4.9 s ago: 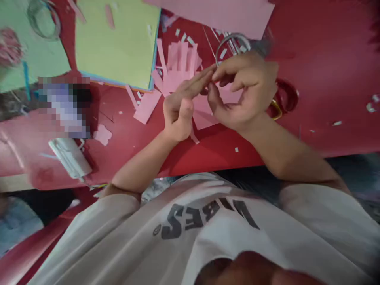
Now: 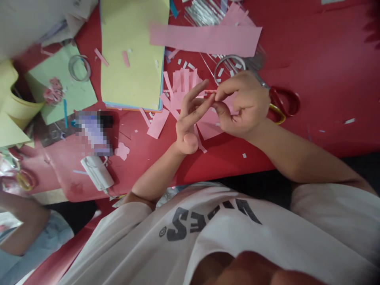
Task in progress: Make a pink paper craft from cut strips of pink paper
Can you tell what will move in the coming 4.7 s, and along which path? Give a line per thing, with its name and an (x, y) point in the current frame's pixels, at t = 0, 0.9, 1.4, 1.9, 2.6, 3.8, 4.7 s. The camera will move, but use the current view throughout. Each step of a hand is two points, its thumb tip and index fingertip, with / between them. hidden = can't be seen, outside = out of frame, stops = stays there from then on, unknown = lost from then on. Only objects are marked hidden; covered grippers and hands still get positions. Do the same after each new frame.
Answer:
left hand: (180, 150)/(216, 97) (193, 134)/(213, 97) (198, 125)/(217, 90) (196, 154)/(215, 92) (187, 149)/(215, 91) (159, 118)/(208, 93) unknown
right hand: (212, 108)/(229, 113) (221, 111)/(236, 116) (217, 109)/(229, 114) (231, 93)/(244, 82) (226, 97)/(242, 84) (218, 100)/(210, 96) (216, 105)/(207, 97)

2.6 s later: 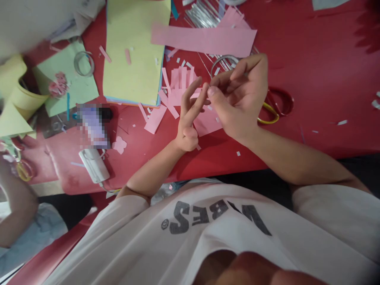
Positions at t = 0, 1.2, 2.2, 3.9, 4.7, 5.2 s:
left hand: (179, 142)/(207, 86) (153, 110)/(202, 89) unknown
right hand: (214, 90)/(231, 78) (210, 95)/(203, 91) (207, 100)/(200, 91) (215, 97)/(215, 103) (210, 85)/(212, 71) (212, 88)/(222, 64)

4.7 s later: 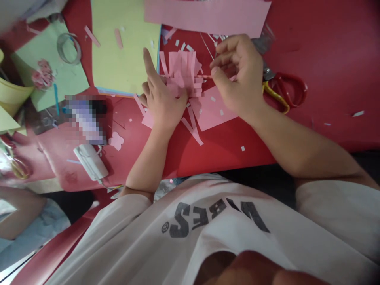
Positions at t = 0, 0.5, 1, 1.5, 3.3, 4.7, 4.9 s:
woven pink paper piece with fringe strips: (181, 76) (185, 70) (191, 73) (191, 74) (188, 74) stops
left hand: (187, 93)/(149, 54) (184, 74)/(149, 45) (172, 72)/(161, 53) (187, 86)/(190, 88) (186, 83)/(190, 83) stops
right hand: (215, 71)/(219, 52) (217, 75)/(231, 43) (204, 92)/(225, 47) (202, 89)/(227, 52) (210, 90)/(228, 50) (212, 88)/(226, 49) (214, 91)/(228, 44)

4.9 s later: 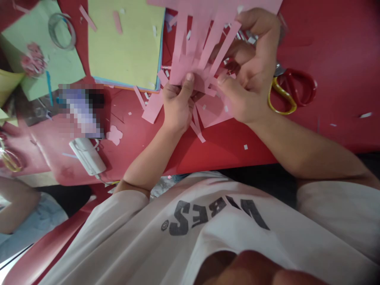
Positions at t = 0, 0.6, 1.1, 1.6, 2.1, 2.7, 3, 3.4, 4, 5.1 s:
woven pink paper piece with fringe strips: (194, 63) (194, 65) (195, 66) (194, 67) (187, 63) (184, 60) (185, 60) (184, 60) (186, 61) (186, 63)
left hand: (191, 75)/(196, 75) (190, 74)/(193, 76) (192, 74)/(195, 77) (197, 74)/(195, 79) (191, 72)/(189, 77) (186, 71)/(185, 70) (188, 75)/(184, 70) (186, 71)/(181, 70) (189, 73)/(180, 66) (189, 71)/(189, 75)
right hand: (225, 83)/(244, 28) (217, 86)/(236, 37) (220, 85)/(235, 40) (218, 84)/(229, 44) (216, 80)/(230, 45) (209, 88)/(209, 82) (208, 86)/(208, 83) (210, 87)/(211, 86) (210, 84)/(205, 83) (222, 77)/(214, 87)

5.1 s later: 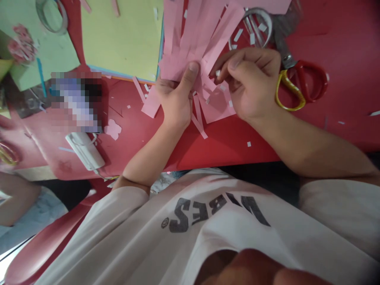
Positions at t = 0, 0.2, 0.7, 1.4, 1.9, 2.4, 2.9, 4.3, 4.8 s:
woven pink paper piece with fringe strips: (190, 51) (191, 51) (194, 53) (196, 58) (189, 49) (194, 53) (201, 55) (205, 49) (194, 45)
left hand: (194, 60)/(192, 65) (196, 63)/(193, 63) (199, 65)/(194, 61) (200, 65)/(191, 64) (189, 62)/(186, 58) (196, 67)/(189, 60) (189, 60)/(189, 62) (181, 54)/(186, 53) (166, 46)/(172, 48)
right hand: (231, 67)/(221, 78) (225, 70)/(217, 74) (221, 76)/(215, 79) (215, 78)/(214, 76) (213, 73)/(216, 63) (212, 74)/(214, 78) (216, 66)/(220, 80) (213, 63)/(222, 74) unknown

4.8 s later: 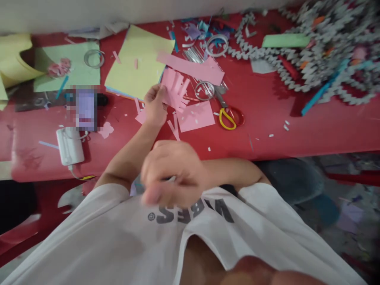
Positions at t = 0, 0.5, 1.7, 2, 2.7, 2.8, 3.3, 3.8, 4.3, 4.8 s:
woven pink paper piece with fringe strips: (174, 87) (132, 67) (169, 88) (169, 89) (169, 90) (170, 88) (180, 96) (184, 101) (185, 104) (183, 100)
narrow pink paper strip: hidden hidden hidden hidden hidden (189, 97) (199, 92) (188, 92) (185, 92) (181, 91)
left hand: (159, 84)/(163, 86) (113, 76)/(124, 64) (152, 84)/(152, 76) (148, 82)/(152, 76) (154, 84)/(154, 78) (154, 84)/(156, 80) (175, 97)/(173, 92) (176, 99)/(178, 96) (179, 97)/(180, 99) (174, 92)/(174, 98)

